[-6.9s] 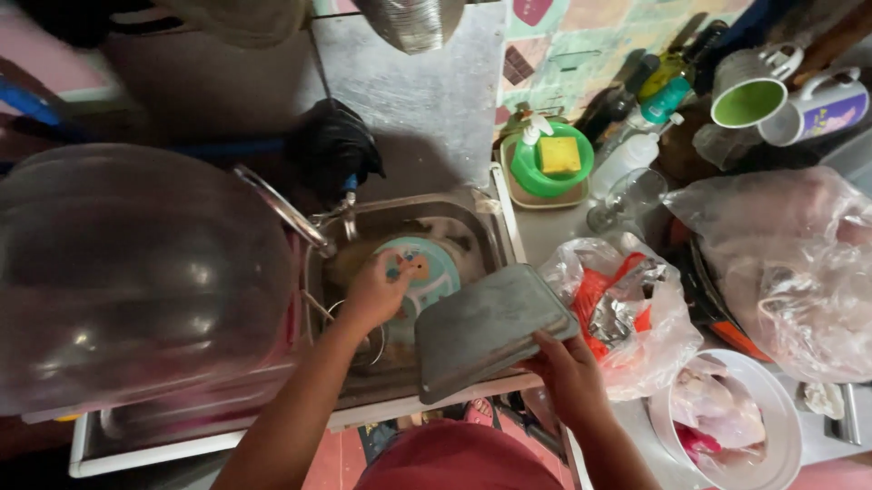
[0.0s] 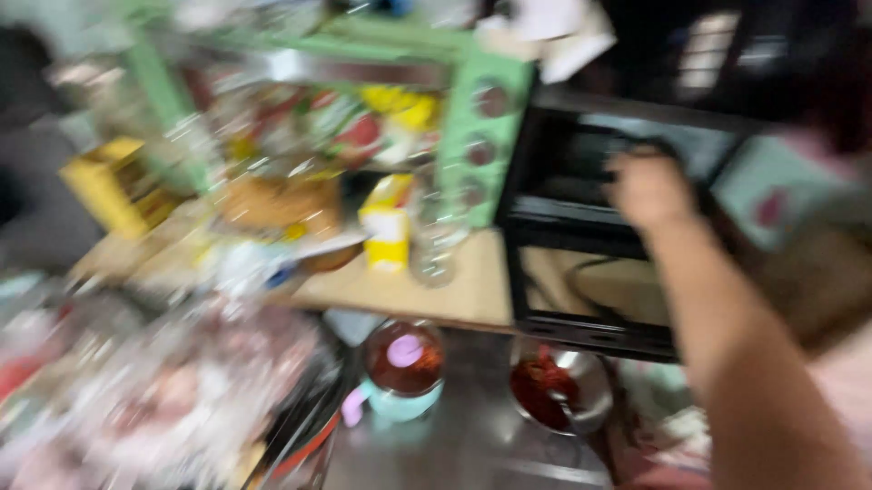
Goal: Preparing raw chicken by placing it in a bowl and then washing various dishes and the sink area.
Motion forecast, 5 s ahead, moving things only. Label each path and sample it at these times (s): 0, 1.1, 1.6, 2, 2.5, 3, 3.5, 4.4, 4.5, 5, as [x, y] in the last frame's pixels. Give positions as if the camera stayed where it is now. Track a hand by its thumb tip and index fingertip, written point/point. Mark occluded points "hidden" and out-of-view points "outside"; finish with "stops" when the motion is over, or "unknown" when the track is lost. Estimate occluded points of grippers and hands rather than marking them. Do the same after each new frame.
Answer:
clear plastic bag of wrappers and scraps: hidden [53, 352] [53, 352] [53, 352] [53, 352] [69, 356] outside outside stops
raw chicken piece: hidden [67, 473] [67, 473] [67, 473] [67, 473] [67, 473] [95, 467] [86, 475] [11, 454] [63, 464]
right hand: [608, 183]/[616, 179] outside outside outside/[16, 344] outside outside/[61, 447] outside/[125, 477] outside outside [14, 479]/[24, 473]

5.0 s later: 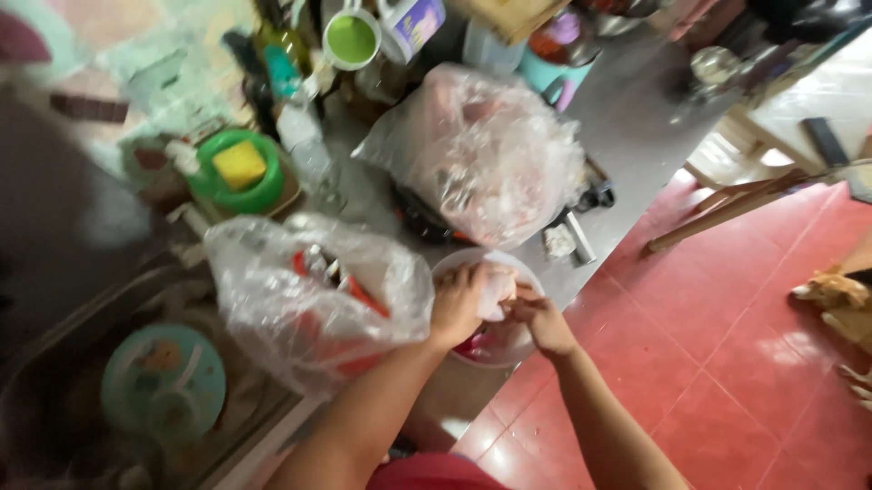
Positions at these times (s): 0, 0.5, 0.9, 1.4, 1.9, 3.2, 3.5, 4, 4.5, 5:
clear plastic bag of wrappers and scraps: [322, 299] [322, 299] [322, 299] [322, 299] [322, 299] [322, 299] [322, 299] [329, 317] [330, 328] [300, 348]
raw chicken piece: [493, 290] [484, 276] [476, 274] [480, 286] [479, 285] [473, 336] stops
small clear plastic wrapper with red patch: [480, 343] [480, 343] [475, 337] [474, 348] [492, 329] [491, 296] [478, 303] [481, 292] [477, 273] [334, 337]
left hand: [474, 305]/[483, 266] [468, 284]/[465, 247] [456, 286]/[453, 247] [458, 295]/[454, 249] [451, 290]/[453, 248] [433, 372]/[440, 345] [256, 352]/[238, 326] [272, 350]/[265, 318] [266, 360]/[264, 341] [235, 408]/[213, 354]
right hand: [506, 307]/[498, 305] [512, 303]/[523, 278] [470, 309]/[481, 279] [483, 329]/[496, 296] [511, 318]/[526, 293] [509, 298]/[519, 295] [504, 310]/[496, 298] [500, 304]/[500, 288] [426, 288]/[404, 267] [331, 351]/[348, 336]

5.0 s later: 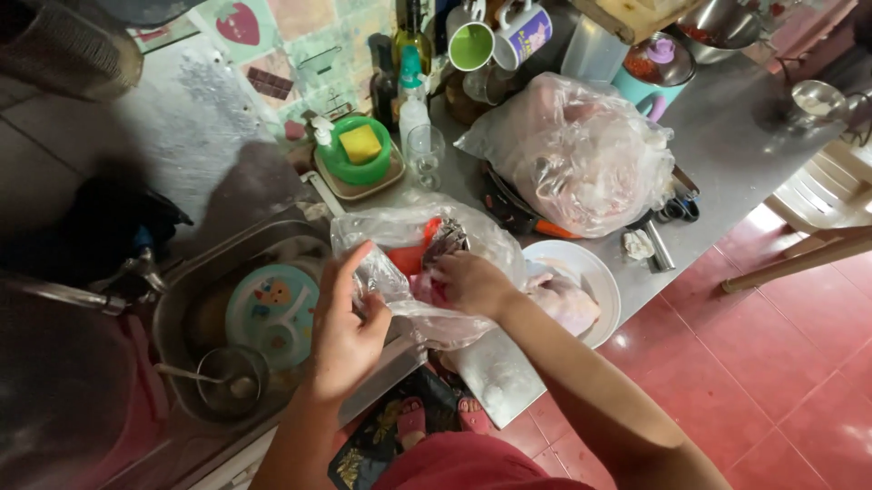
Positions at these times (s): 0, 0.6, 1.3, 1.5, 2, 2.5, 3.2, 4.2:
clear plastic bag of wrappers and scraps: [425, 265] [430, 266] [439, 213] [430, 177] [413, 184] [403, 200] [381, 195] [420, 184]
left hand: [372, 300]/[372, 247] [475, 353]/[416, 252] [395, 171]/[407, 149] [363, 106]/[381, 85] [363, 146]/[372, 127] [392, 151]/[360, 119] [291, 292]/[292, 299] [323, 212]/[319, 199]
right hand: [430, 291]/[444, 284] [450, 298]/[454, 292] [536, 329]/[540, 303] [540, 338]/[540, 316] [531, 335]/[529, 317] [544, 336]/[551, 311] [446, 317]/[442, 282] [419, 231]/[431, 197]

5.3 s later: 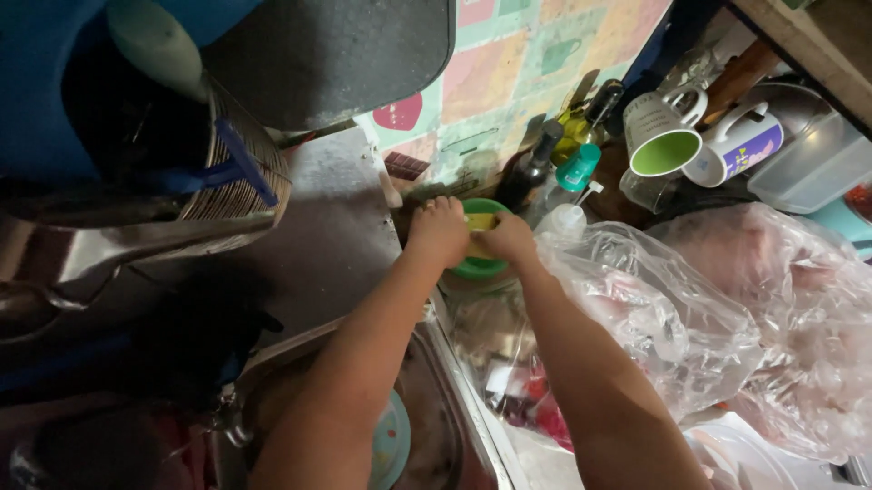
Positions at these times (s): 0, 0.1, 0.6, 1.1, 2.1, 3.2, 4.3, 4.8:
yellow sponge: [478, 229] [479, 231] [473, 258] [323, 444] [328, 436] hidden hidden hidden
small steel bowl: hidden hidden hidden outside [333, 437] [334, 413] [340, 421] [356, 431]
left hand: [456, 225]/[449, 200] [453, 231]/[448, 202] [364, 388]/[366, 366] [241, 464]/[231, 451] [300, 440]/[297, 441] [276, 418]/[270, 392] [309, 416]/[329, 412] [316, 413]/[350, 414]
right hand: [468, 232]/[492, 221] [477, 232]/[494, 220] [480, 253]/[486, 236] [328, 443]/[337, 401] [347, 434]/[328, 428] [306, 475]/[326, 461] [348, 455]/[353, 449] [370, 427]/[367, 425]

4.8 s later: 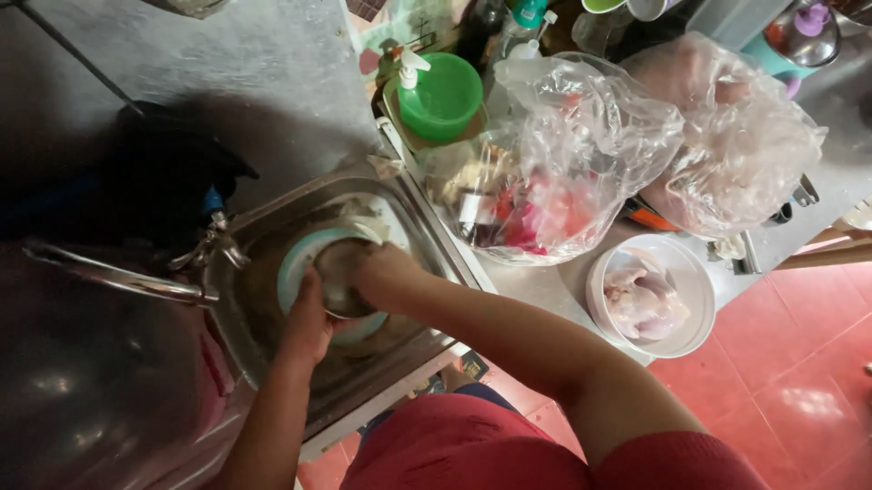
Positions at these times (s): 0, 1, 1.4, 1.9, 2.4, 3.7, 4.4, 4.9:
yellow sponge: hidden hidden [400, 238] [448, 65] [451, 91] stops
small steel bowl: [345, 278] [345, 274] [355, 291] [395, 289] [547, 320] [550, 302] [559, 293] [550, 295]
teal divided cartoon plate: [331, 284] [331, 284] [331, 284] [331, 284] [331, 284] [348, 285] [341, 288] [293, 294]
left hand: [305, 259]/[336, 268] [334, 278]/[326, 271] [334, 303]/[333, 302] [373, 314]/[384, 321] [518, 314]/[511, 315] [310, 291]/[290, 295] [293, 290]/[280, 293] [267, 312]/[260, 316]
right hand: [357, 278]/[354, 277] [372, 240]/[357, 255] [393, 238]/[402, 222] [453, 135]/[464, 69] [494, 229]/[483, 223] [532, 296]/[531, 278] [541, 297]/[549, 286] [493, 232]/[495, 221]

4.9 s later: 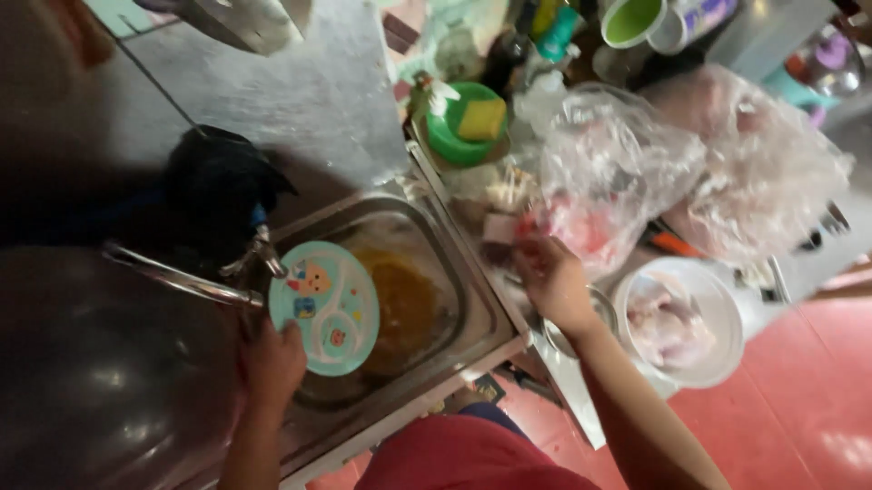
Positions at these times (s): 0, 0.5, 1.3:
yellow sponge: [481, 118] [465, 123] [348, 240]
teal divided cartoon plate: [323, 308] [355, 341] [411, 282]
left hand: [297, 324]/[291, 328] [295, 354]/[290, 355] [356, 290]/[353, 274]
right hand: [518, 253]/[520, 242] [460, 130]/[471, 115] [354, 268]/[342, 251]

